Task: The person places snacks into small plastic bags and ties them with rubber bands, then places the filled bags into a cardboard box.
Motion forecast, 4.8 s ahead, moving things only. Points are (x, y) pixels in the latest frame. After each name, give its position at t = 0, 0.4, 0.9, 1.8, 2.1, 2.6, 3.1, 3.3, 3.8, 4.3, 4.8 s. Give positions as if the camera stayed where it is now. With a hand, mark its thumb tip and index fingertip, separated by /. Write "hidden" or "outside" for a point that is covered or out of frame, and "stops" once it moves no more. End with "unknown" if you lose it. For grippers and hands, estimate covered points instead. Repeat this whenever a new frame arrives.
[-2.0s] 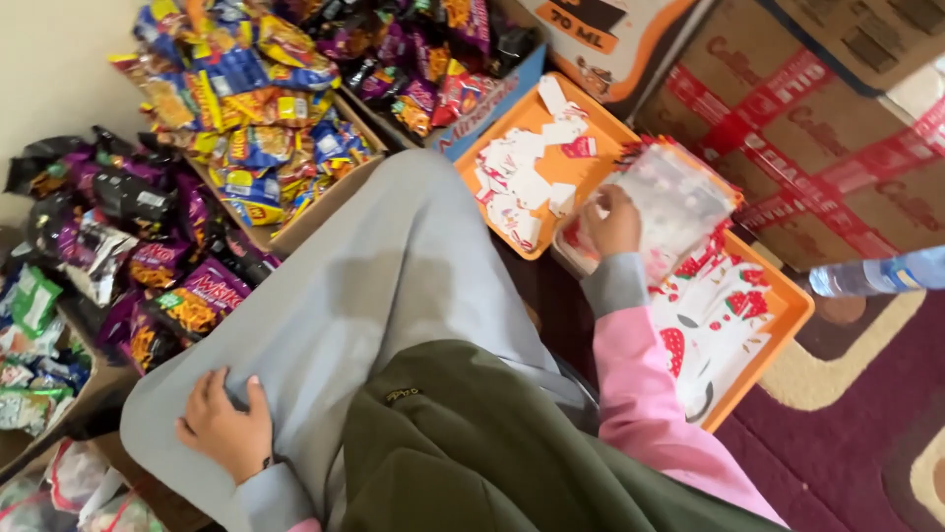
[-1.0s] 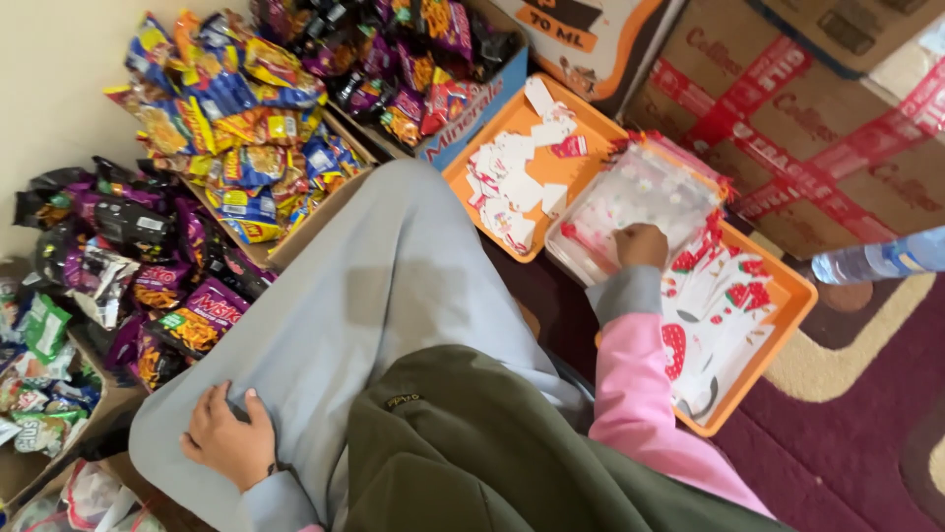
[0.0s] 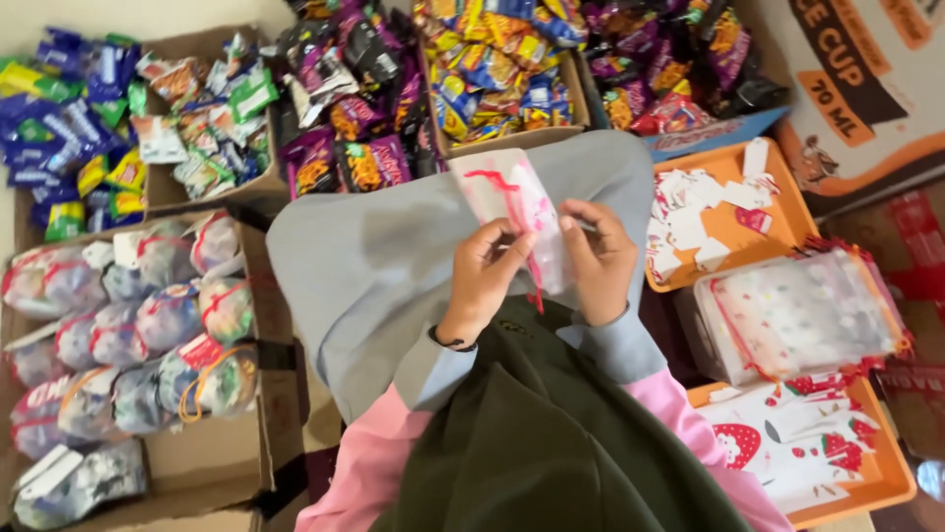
translucent bag with red drawstring: (509, 210) (460, 242) (457, 199) (444, 95) (453, 83) (470, 55) (460, 53) (448, 44) (406, 49) (395, 65) (379, 66)
red snack packet: (675, 115) (675, 115) (675, 115) (675, 115) (675, 115) (664, 97) (648, 70) (604, 105) (520, 152) (480, 148) (465, 145)
left hand: (536, 237)/(531, 237) (521, 264)/(503, 264) (440, 222)/(447, 209) (437, 160)/(455, 150) (415, 151)/(443, 106) (426, 125)/(457, 90) (430, 128)/(451, 81) (448, 130)/(461, 68) (472, 123)/(484, 84) (439, 173)/(439, 114) (432, 170)/(420, 111)
right hand: (567, 218)/(568, 205) (514, 248)/(515, 233) (543, 199)/(536, 182) (568, 98)/(556, 96) (662, 82)/(666, 78) (661, 130)/(667, 125) (671, 64)/(678, 50) (615, 115)/(633, 95) (516, 156)/(534, 134) (480, 146)/(490, 119) (464, 160)/(471, 131)

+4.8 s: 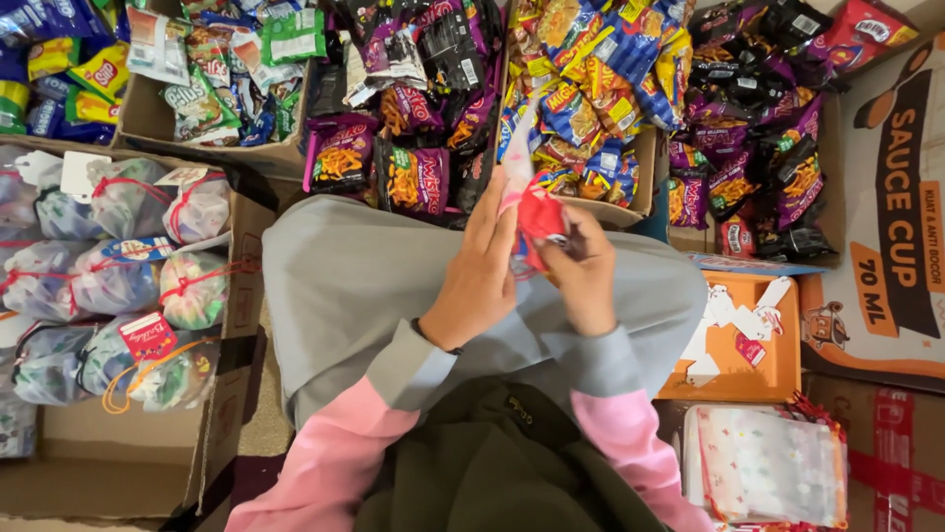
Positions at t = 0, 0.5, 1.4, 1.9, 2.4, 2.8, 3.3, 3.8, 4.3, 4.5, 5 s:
translucent bag with red drawstring: (520, 170) (510, 186) (470, 163) (469, 156) (475, 183) (503, 220) (538, 250) (545, 269) (495, 271) (485, 273) (511, 264)
red snack packet: (537, 222) (530, 210) (467, 167) (474, 165) (471, 186) hidden hidden hidden (475, 270) (460, 270) (473, 251)
blue and yellow snack packet: (562, 223) (562, 223) (562, 223) (543, 223) (611, 191) (627, 221) (568, 255) (550, 272) (556, 305) (527, 305) (511, 264)
left hand: (503, 252)/(522, 198) (531, 272)/(547, 211) (465, 187)/(444, 115) (461, 185)/(438, 113) (459, 206)/(445, 126) (463, 231)/(497, 150) (499, 248)/(569, 192) (513, 277)/(554, 223) (531, 316)/(573, 283) (567, 332)/(567, 283) (502, 272)/(429, 188)
right hand: (533, 240)/(553, 214) (534, 214)/(549, 213) (590, 212)/(597, 204) (559, 231)/(557, 226) (646, 203)/(648, 192) (658, 253)/(629, 210) (598, 280)/(595, 262) (537, 282)/(583, 236) (596, 304)/(567, 299) (553, 308)/(558, 289) (549, 276)/(553, 257)

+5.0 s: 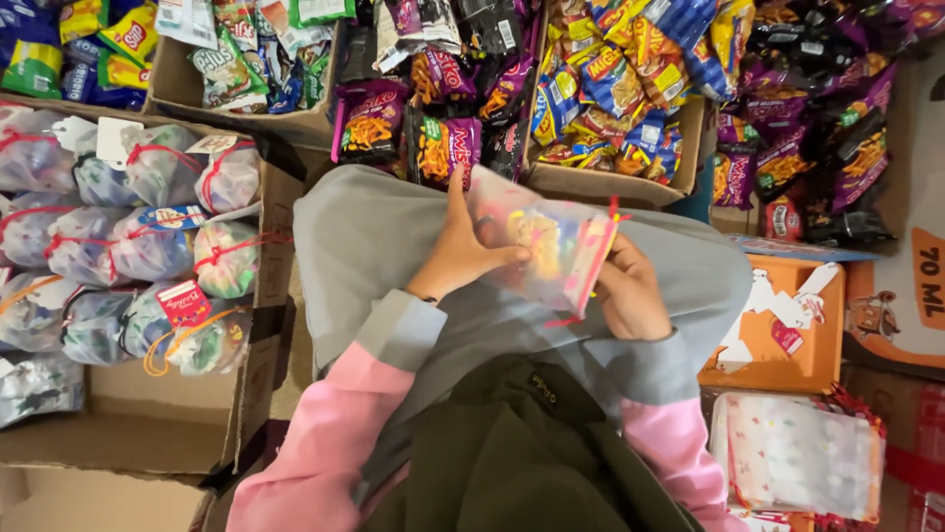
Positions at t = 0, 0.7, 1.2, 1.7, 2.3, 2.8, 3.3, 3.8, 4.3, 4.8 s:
translucent bag with red drawstring: (540, 244) (578, 217) (539, 203) (521, 199) (491, 180) (463, 185) (442, 165) (443, 156) (445, 162) (453, 177)
blue and yellow snack packet: (540, 244) (544, 203) (506, 190) (506, 193) (477, 178) (451, 180) (433, 167) (423, 150) (426, 157) hidden
green and white snack packet: (322, 7) (322, 7) (322, 7) (322, 7) (322, 7) (322, 7) (322, 7) outside outside (422, 179)
left hand: (532, 253)/(458, 162) (575, 247)/(490, 122) (523, 212)/(441, 125) (489, 196)/(426, 141) (487, 191)/(484, 186) (418, 188)/(420, 176) (395, 159)/(397, 149) (367, 32)/outside (308, 10)/outside (409, 177)/(425, 162)
right hand: (580, 257)/(585, 237) (555, 237)/(578, 198) (559, 237)/(582, 196) (586, 230)/(596, 201) (531, 172)/(519, 165) (511, 193)/(509, 189) (502, 160)/(500, 150) (491, 136)/(489, 148) (501, 147)/(497, 160) (493, 163)/(498, 198)

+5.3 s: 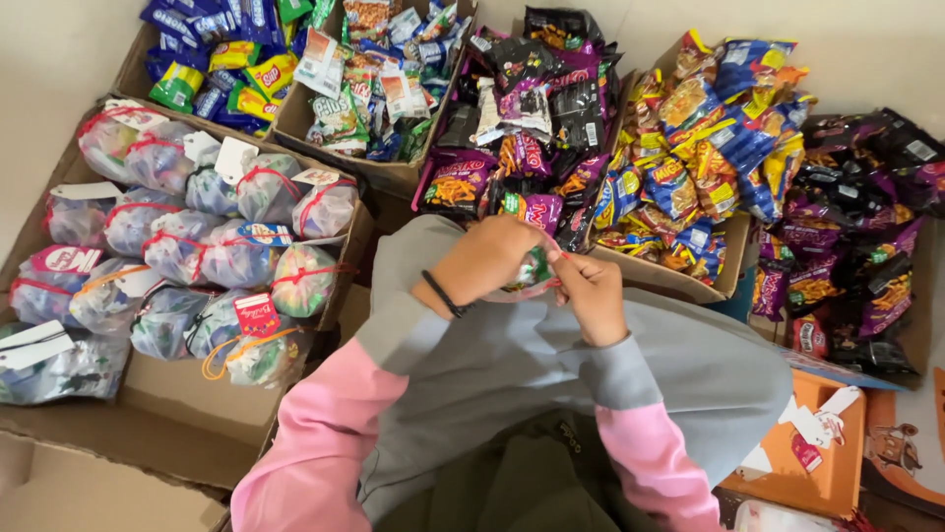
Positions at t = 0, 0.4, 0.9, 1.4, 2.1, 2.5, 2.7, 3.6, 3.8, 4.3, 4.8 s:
translucent bag with red drawstring: (524, 269) (532, 257) (522, 261) (537, 267) (526, 265) (521, 243) (535, 240) (567, 252) (553, 259) (599, 334) (638, 364)
green and white snack packet: (532, 266) (534, 257) (543, 270) (551, 265) (535, 262) (509, 234) (520, 229) (554, 240) (556, 265) hidden hidden
yellow Siip snack packet: (272, 74) (272, 74) (272, 74) (272, 74) (272, 74) (272, 74) (272, 74) (396, 139) (500, 244) (604, 333) (644, 363)
left hand: (532, 253)/(541, 250) (538, 271)/(532, 250) (532, 267)/(549, 249) (550, 277)/(546, 254) (529, 279)/(537, 256) (295, 139)/(299, 130) (276, 108)/(267, 102) (374, 166)/(383, 158) (477, 283)/(485, 261) (585, 375)/(596, 315) (602, 390)/(626, 349)
right hand: (553, 255)/(551, 278) (568, 249)/(560, 258) (561, 254)/(554, 252) (575, 252)/(568, 249) (564, 247)/(563, 246) (575, 220)/(576, 236) (590, 218)/(590, 231) (629, 243)/(627, 255) (615, 251)/(611, 258) (655, 329)/(650, 334) (701, 367)/(695, 371)

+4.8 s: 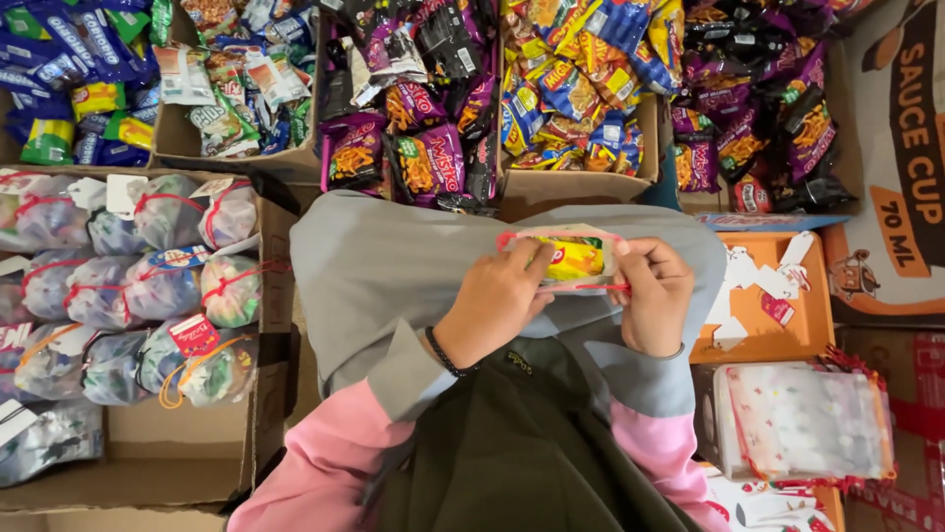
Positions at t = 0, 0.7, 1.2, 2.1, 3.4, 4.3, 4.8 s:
translucent bag with red drawstring: (565, 262) (591, 278) (588, 273) (586, 291) (598, 281) (578, 277) (576, 279)
yellow Siip snack packet: (570, 259) (583, 278) (587, 276) (604, 268) (616, 267) (591, 267) (597, 265)
left hand: (542, 298)/(550, 251) (533, 264)/(522, 220) (507, 241)/(505, 229) (582, 273)/(590, 247) (645, 319)/(652, 306) (631, 317)/(639, 305) (660, 303)/(670, 297)
right hand: (622, 245)/(618, 250) (662, 262)/(657, 268) (746, 257)/(717, 268) (685, 279)/(677, 281) (667, 306)/(669, 310) (677, 306)/(676, 313) (722, 317)/(718, 317)

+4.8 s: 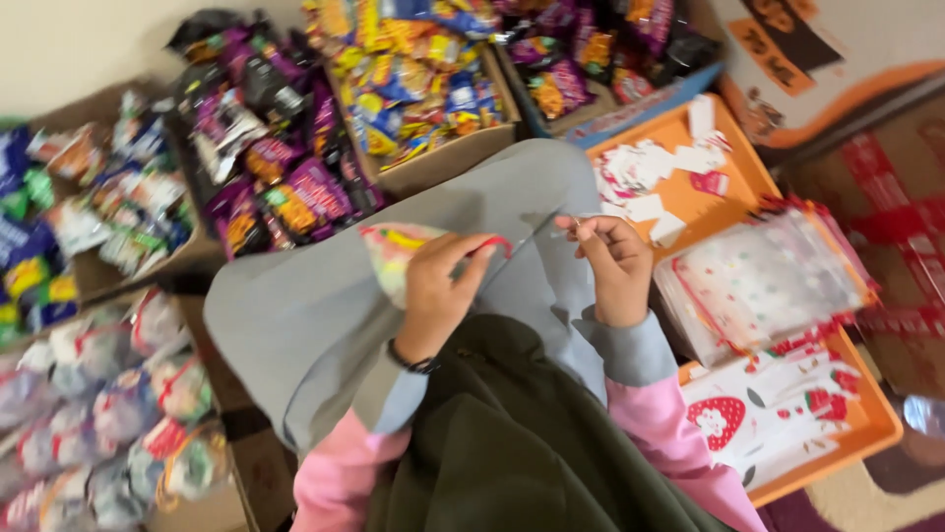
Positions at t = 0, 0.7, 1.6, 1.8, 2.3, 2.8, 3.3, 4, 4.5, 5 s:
translucent bag with red drawstring: (402, 259) (376, 275) (380, 278) (380, 278) (400, 278) (422, 265) (416, 273) (385, 316) (377, 330) (413, 324)
yellow Siip snack packet: (403, 239) (380, 252) (380, 255) (379, 256) (399, 243) (417, 231) (411, 241) hidden hidden hidden
small paper gift tag: (569, 226) (483, 268) (498, 271) (463, 276) (444, 267) (476, 253) (464, 255) (440, 309) (454, 316) hidden
left hand: (494, 245)/(499, 236) (467, 254)/(469, 248) (484, 272)/(479, 265) (483, 261)/(474, 263) (424, 257)/(443, 239) (366, 216)/(384, 224) (355, 222)/(349, 236) (275, 269)/(311, 269) (433, 285)/(441, 235) (436, 250)/(442, 253)
right hand: (580, 229)/(577, 230) (499, 262)/(486, 253) (508, 254)/(509, 245) (512, 252)/(513, 241) (526, 245)/(526, 240) (532, 241)/(534, 231) (560, 225)/(552, 221) (591, 221)/(584, 258) (485, 252)/(477, 219) (452, 283)/(440, 279)

